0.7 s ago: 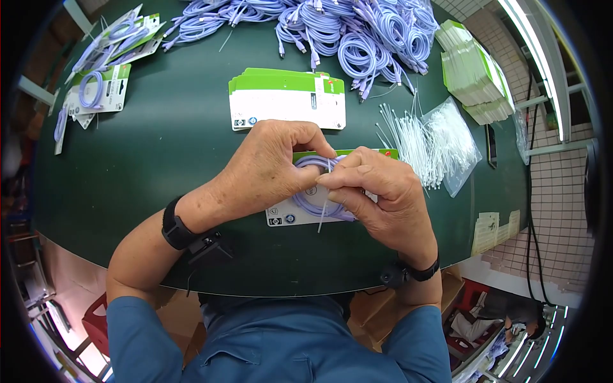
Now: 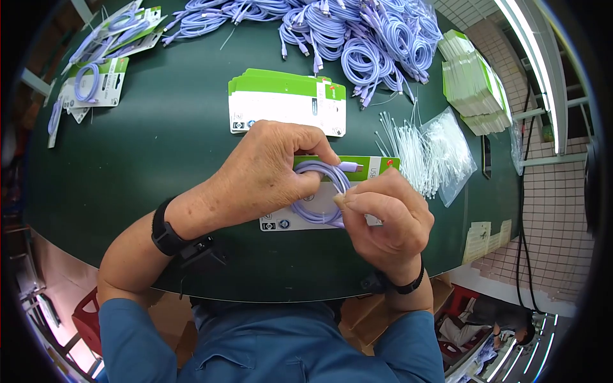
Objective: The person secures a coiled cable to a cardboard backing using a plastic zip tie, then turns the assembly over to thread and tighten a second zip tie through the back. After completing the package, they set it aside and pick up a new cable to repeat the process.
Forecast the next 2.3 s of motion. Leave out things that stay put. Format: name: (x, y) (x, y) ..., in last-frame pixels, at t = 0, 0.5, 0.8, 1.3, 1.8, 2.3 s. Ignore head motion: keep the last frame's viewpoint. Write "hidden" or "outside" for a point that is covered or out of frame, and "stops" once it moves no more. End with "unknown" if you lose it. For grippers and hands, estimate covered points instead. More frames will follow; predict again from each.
white plastic zip tie: (343, 196) (340, 197) (338, 197) (337, 198) (331, 196) (328, 186)

